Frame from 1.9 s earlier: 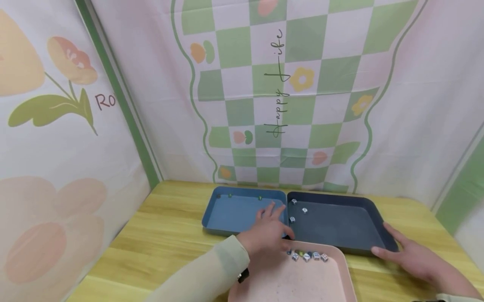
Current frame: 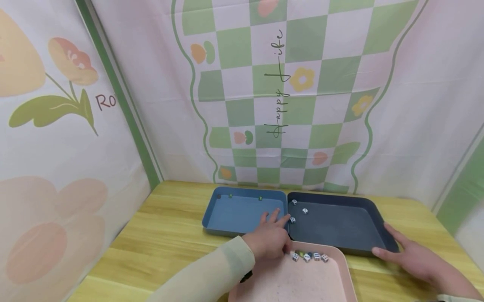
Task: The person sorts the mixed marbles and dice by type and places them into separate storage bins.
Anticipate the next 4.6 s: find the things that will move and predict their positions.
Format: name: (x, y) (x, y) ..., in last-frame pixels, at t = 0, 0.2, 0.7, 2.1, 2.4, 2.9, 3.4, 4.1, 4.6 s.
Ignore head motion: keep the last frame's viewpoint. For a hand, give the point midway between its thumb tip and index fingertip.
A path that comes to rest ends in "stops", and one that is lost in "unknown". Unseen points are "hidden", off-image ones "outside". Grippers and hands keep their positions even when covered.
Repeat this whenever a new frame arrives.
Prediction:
blue marble: hidden hidden hidden hidden hidden (285, 243) (261, 220) (248, 209) (246, 206)
left hand: (294, 254) (294, 255) (290, 253) (289, 255) (296, 255) (294, 243) (272, 221) (259, 210) (258, 207)

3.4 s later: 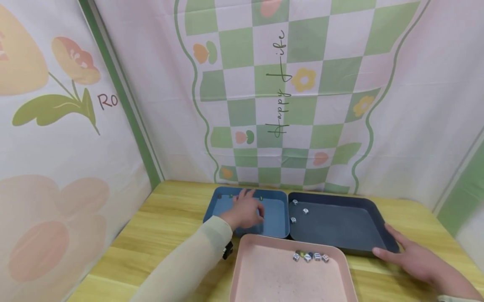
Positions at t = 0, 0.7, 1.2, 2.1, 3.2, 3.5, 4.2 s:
blue marble: (262, 220) (249, 209) (247, 206) hidden (242, 197) stops
left hand: (273, 220) (260, 209) (258, 206) (260, 200) (299, 228) (305, 239) (311, 254)

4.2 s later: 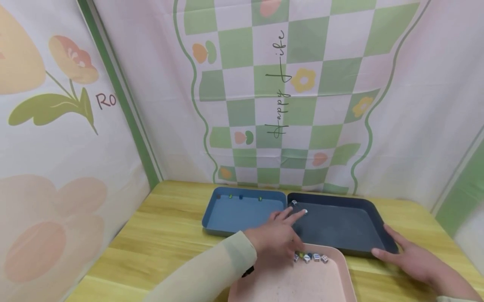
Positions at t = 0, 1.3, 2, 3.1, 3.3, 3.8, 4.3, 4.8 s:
white die: (296, 258) (293, 261) (292, 264) (305, 245) (305, 240) (303, 226) (298, 219) (297, 214)
left hand: (310, 255) (303, 263) (302, 267) (315, 248) (316, 243) (315, 228) (309, 220) (308, 215)

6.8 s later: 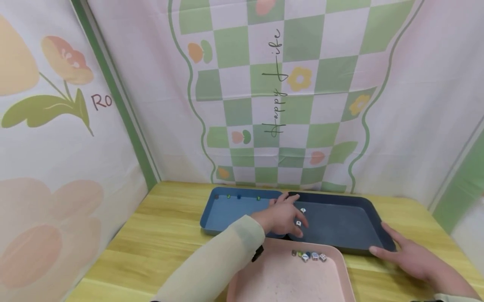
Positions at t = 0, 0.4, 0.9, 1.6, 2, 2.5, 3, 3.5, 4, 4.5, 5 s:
dark brown marble: (294, 253) (294, 253) (294, 253) (293, 253) (292, 252) (289, 252) (289, 252) (290, 255) (292, 247) (273, 219) (255, 208)
left hand: (315, 232) (313, 244) (307, 252) (300, 255) (300, 253) (297, 253) (296, 253) (300, 255) (302, 246) (284, 220) (267, 209)

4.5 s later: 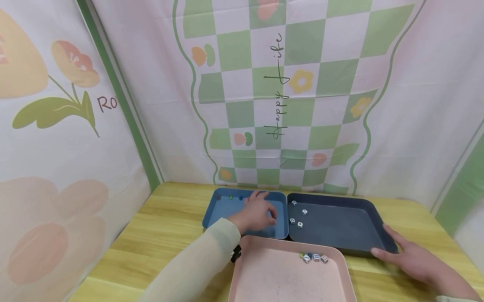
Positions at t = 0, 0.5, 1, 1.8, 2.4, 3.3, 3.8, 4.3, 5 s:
dark brown marble: (275, 221) (257, 209) (254, 207) (268, 201) stops
left hand: (286, 222) (268, 210) (266, 207) (268, 204) (276, 207) (313, 248) (316, 258) (313, 258) (310, 260)

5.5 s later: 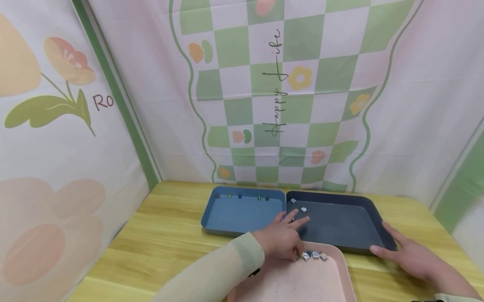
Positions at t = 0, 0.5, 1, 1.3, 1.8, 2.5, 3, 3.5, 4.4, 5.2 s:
yellow-green marble: (298, 256) (300, 256) (293, 232) (276, 220) (250, 209) (246, 204) (256, 198) stops
left hand: (308, 260) (309, 258) (302, 235) (287, 222) (261, 213) (257, 204) (257, 199) unknown

